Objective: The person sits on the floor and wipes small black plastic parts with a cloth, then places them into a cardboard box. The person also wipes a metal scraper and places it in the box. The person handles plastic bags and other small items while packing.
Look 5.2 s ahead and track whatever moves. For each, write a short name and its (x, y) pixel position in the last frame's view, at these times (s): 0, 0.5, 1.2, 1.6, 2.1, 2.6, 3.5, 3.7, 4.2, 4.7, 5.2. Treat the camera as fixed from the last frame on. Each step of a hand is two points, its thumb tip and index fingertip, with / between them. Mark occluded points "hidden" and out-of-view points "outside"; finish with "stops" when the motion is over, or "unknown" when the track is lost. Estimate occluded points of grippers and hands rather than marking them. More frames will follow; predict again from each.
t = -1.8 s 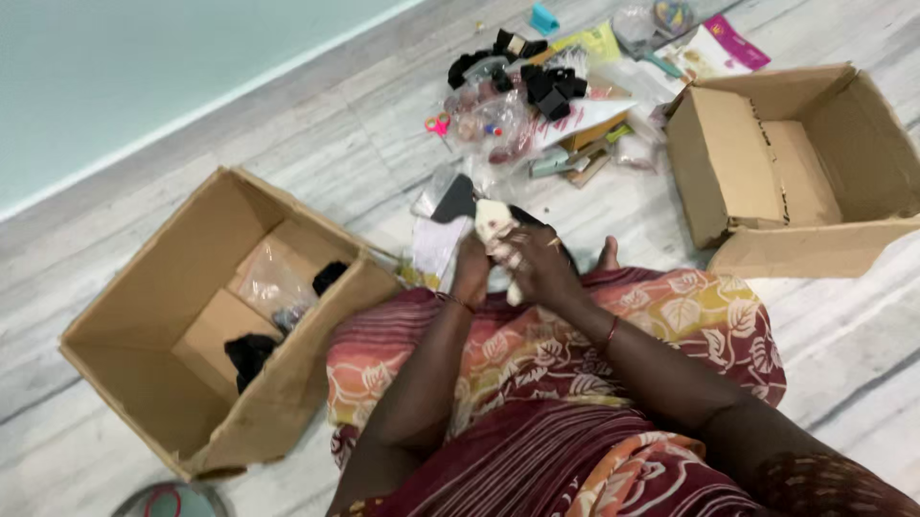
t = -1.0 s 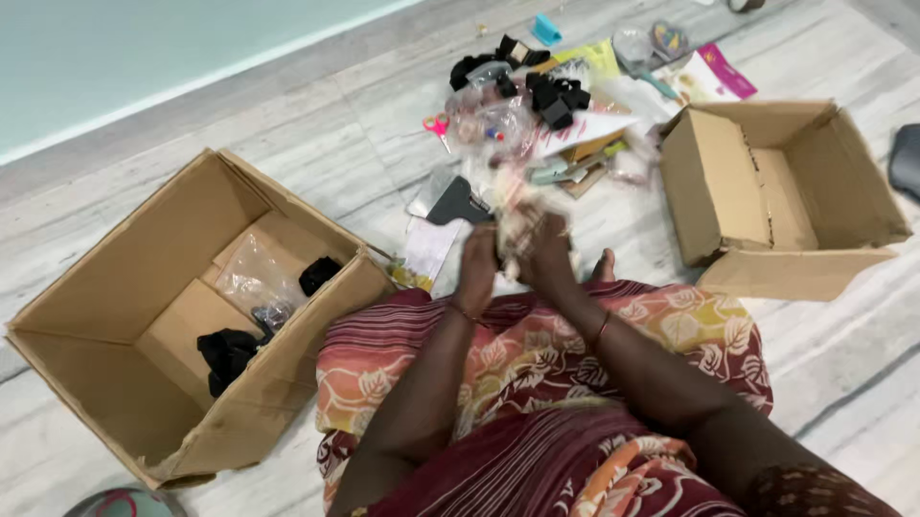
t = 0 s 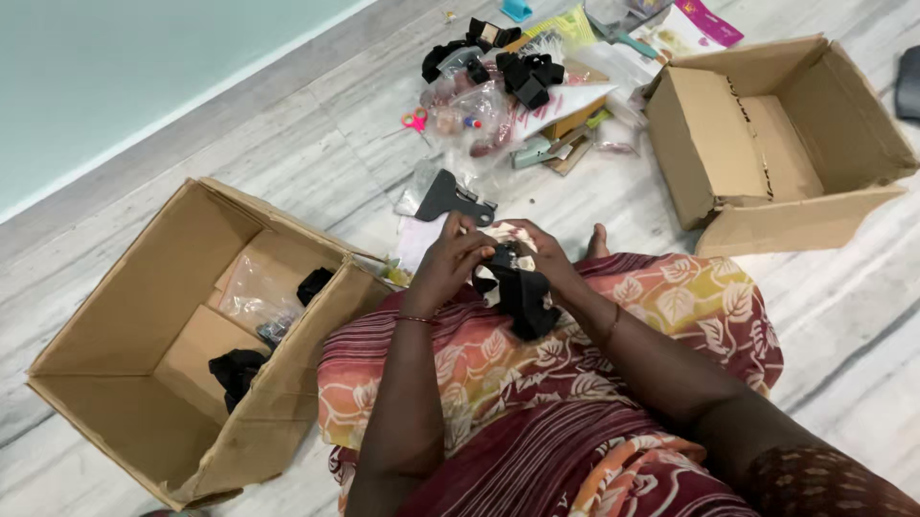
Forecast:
cream floral cloth: (506, 247) (519, 219) (513, 224) (489, 271) (486, 294) (474, 308) (481, 311) (476, 301) (569, 178) (582, 174) (586, 174)
black plastic mount with strap: (517, 287) (514, 283) (514, 268) (479, 246) (433, 230) (447, 235) (266, 225) (232, 252) (288, 274) stops
left hand: (492, 252)/(493, 243) (481, 236)/(487, 227) (481, 235)/(488, 234) (463, 229)/(467, 224) (424, 214)/(430, 207) (411, 214)/(429, 207) (208, 219)/(227, 204) (162, 239)/(173, 228) (338, 177)/(325, 153) (468, 219)/(451, 221) (468, 221)/(454, 222)
right hand: (512, 245)/(501, 226) (531, 227)/(529, 210) (514, 218)/(512, 198) (484, 253)/(483, 229) (482, 271)/(477, 249) (471, 295)/(462, 258) (473, 306)/(460, 284) (470, 296)/(459, 276) (588, 176)/(585, 166) (601, 159)/(594, 141) (600, 157)/(598, 135)

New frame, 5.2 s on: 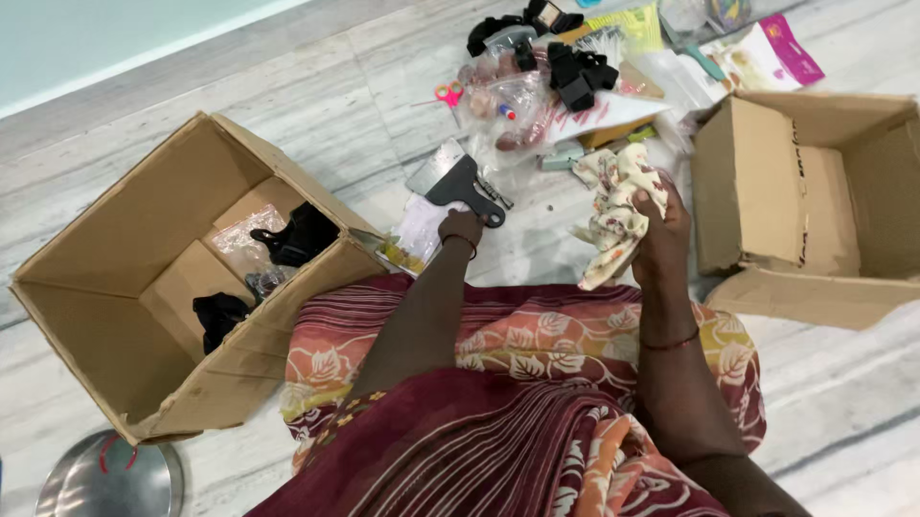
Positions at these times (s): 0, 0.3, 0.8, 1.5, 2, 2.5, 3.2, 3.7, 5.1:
cream floral cloth: (618, 205) (607, 207) (613, 207) (614, 215) (613, 210) (609, 204) (529, 197) (512, 201) (560, 226)
metal scraper with black handle: (456, 181) (456, 182) (454, 188) (458, 194) (466, 164) (501, 202) (498, 255) (462, 247) (490, 260)
left hand: (488, 213)/(474, 211) (500, 220)/(491, 204) (491, 221)/(438, 197) (494, 217)/(453, 217) (481, 200)/(471, 198) (495, 228)/(498, 203) (505, 254)/(524, 265) (487, 247)/(503, 246) (508, 261)/(522, 264)
right hand: (638, 192)/(642, 167) (623, 193)/(626, 171) (632, 194)/(635, 172) (630, 201)/(631, 179) (632, 196)/(635, 176) (626, 200)/(642, 172) (531, 224)/(542, 192) (525, 219)/(527, 192) (567, 216)/(576, 194)

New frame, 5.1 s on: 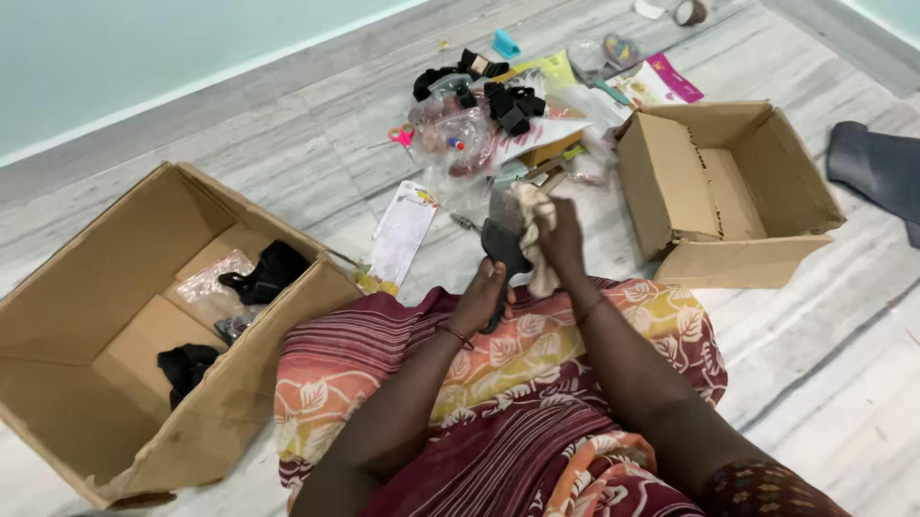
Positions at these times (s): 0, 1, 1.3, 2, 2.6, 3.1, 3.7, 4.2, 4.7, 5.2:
cream floral cloth: (536, 230) (515, 213) (538, 225) (502, 221) (509, 233) (495, 235) (493, 242) (504, 233) (517, 227) (525, 234)
metal scraper with black handle: (503, 238) (473, 222) (509, 235) (491, 240) (491, 241) (467, 229) (493, 230) (477, 228) (495, 247) (511, 269)
left hand: (501, 260)/(508, 267) (496, 254)/(479, 244) (514, 275)/(514, 263) (493, 282)/(492, 257) (511, 280)/(511, 271) (484, 264)/(487, 254) (495, 280)/(503, 267) (492, 261)/(494, 252) (506, 278)/(510, 269) (517, 298)/(519, 297)
right hand: (541, 220)/(546, 200) (522, 234)/(531, 210) (535, 207)/(544, 188) (493, 254)/(491, 227) (507, 233)/(516, 208) (500, 256)/(503, 228) (491, 268)/(488, 243) (499, 249)/(500, 222) (514, 232)/(517, 206) (517, 226)/(519, 203)

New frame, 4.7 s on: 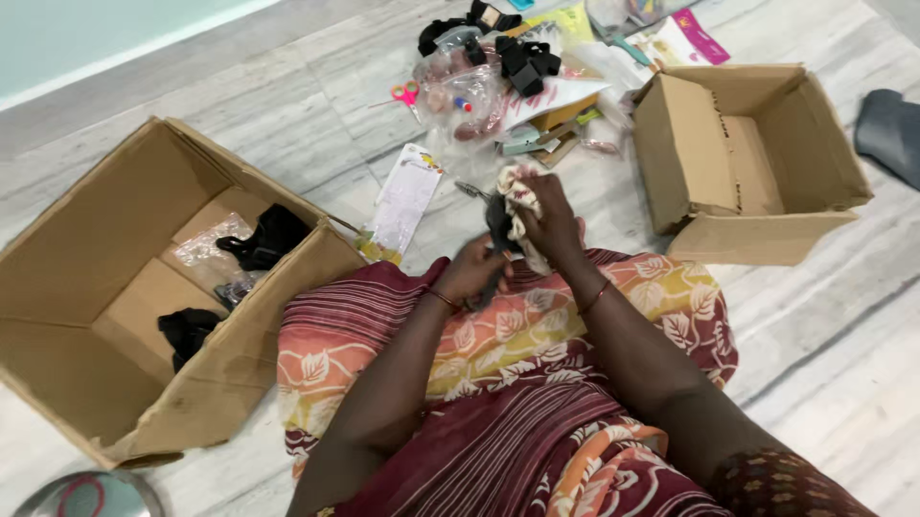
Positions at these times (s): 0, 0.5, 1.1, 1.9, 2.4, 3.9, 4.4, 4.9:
cream floral cloth: (520, 201) (529, 208) (543, 214) (548, 206) (504, 190) (455, 193) (454, 193) (509, 170)
metal scraper with black handle: (497, 221) (514, 245) (513, 230) (511, 189) (477, 199) (467, 171) (453, 166) (472, 191)
left hand: (508, 255)/(513, 244) (520, 275)/(522, 273) (516, 263)/(517, 257) (529, 232)/(533, 223) (498, 222)/(507, 232) (466, 206)/(479, 218) (445, 199)/(471, 215) (485, 217)/(491, 222)
right hand: (517, 206)/(520, 178) (520, 199)/(523, 174) (537, 193)/(544, 175) (544, 195)/(556, 172) (504, 199)/(508, 169) (462, 205)/(452, 179) (459, 201)/(456, 169) (501, 159)/(508, 139)

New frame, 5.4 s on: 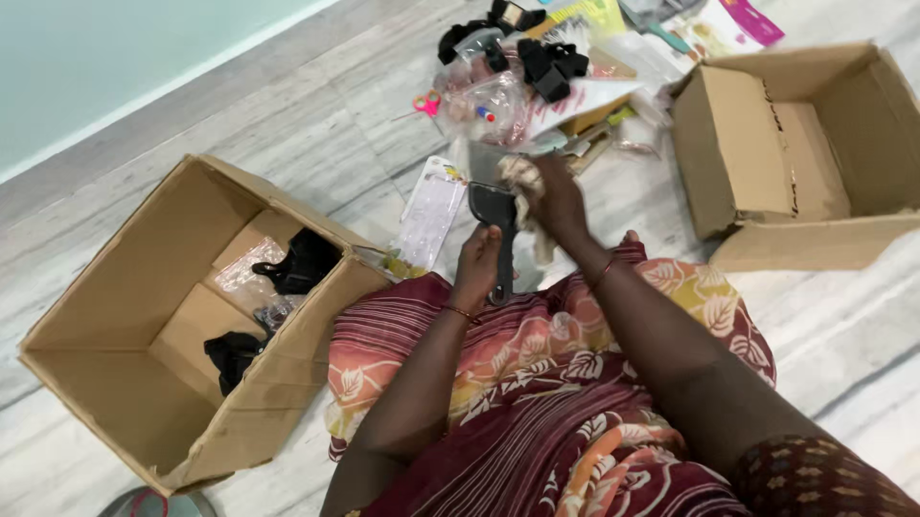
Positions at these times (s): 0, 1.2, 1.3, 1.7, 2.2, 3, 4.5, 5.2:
cream floral cloth: (523, 190) (464, 271) (468, 261) (545, 189) (512, 224) (536, 190) (481, 261) (461, 266)
metal scraper with black handle: (490, 201) (415, 181) (434, 185) (457, 174) (515, 177) (524, 225) (468, 166) (439, 173)
left hand: (494, 230)/(504, 244) (415, 210)/(446, 214) (451, 215)/(465, 224) (461, 210)/(456, 187) (489, 215)/(503, 212) (523, 256)/(524, 247) (444, 204)/(462, 188) (409, 208)/(434, 195)
right hand: (520, 186)/(529, 154) (469, 288)/(456, 257) (474, 263)/(464, 234) (540, 175)/(554, 149) (510, 222)/(510, 191) (531, 181)/(536, 155) (482, 268)/(472, 235) (459, 275)/(448, 242)

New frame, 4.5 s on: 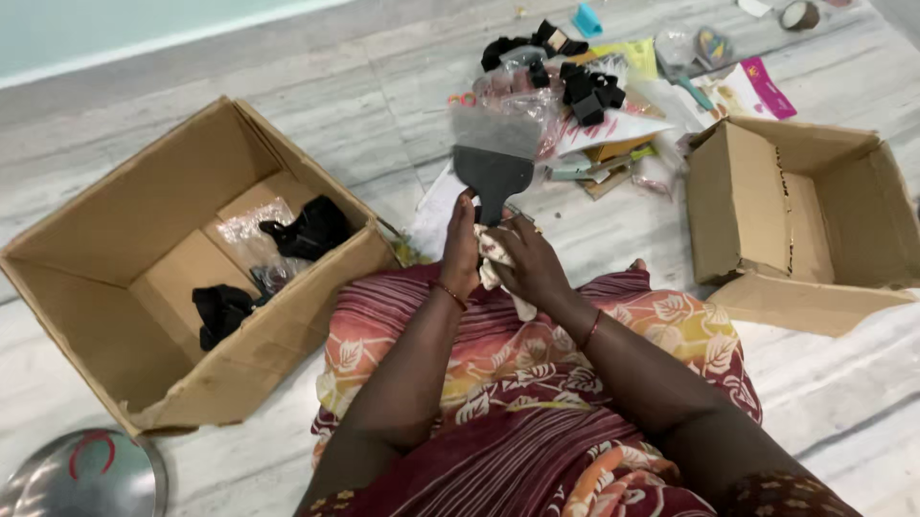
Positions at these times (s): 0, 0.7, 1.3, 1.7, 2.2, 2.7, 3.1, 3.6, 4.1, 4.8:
cream floral cloth: (496, 258) (474, 261) (527, 226) (489, 259) (519, 233) (565, 207) (512, 218) (516, 219) (553, 204) (540, 218)
metal scraper with black handle: (493, 165) (462, 169) (511, 192) (470, 179) (517, 180) (540, 227) (535, 206) (513, 186) (516, 205) (518, 197)
left hand: (465, 198)/(482, 187) (429, 198)/(452, 189) (495, 220)/(508, 214) (439, 203)/(473, 195) (483, 215)/(505, 213) (536, 247)/(535, 254) (527, 242)/(528, 237) (498, 219)/(509, 217) (514, 242)/(511, 222) (515, 229)/(522, 226)
right hand: (495, 266)/(492, 231) (470, 270)/(466, 236) (526, 217)/(529, 193) (482, 268)/(482, 240) (515, 231)/(524, 202) (562, 195)/(574, 171) (512, 228)/(510, 200) (508, 236)/(510, 207) (549, 196)/(559, 176) (536, 209)/(544, 187)

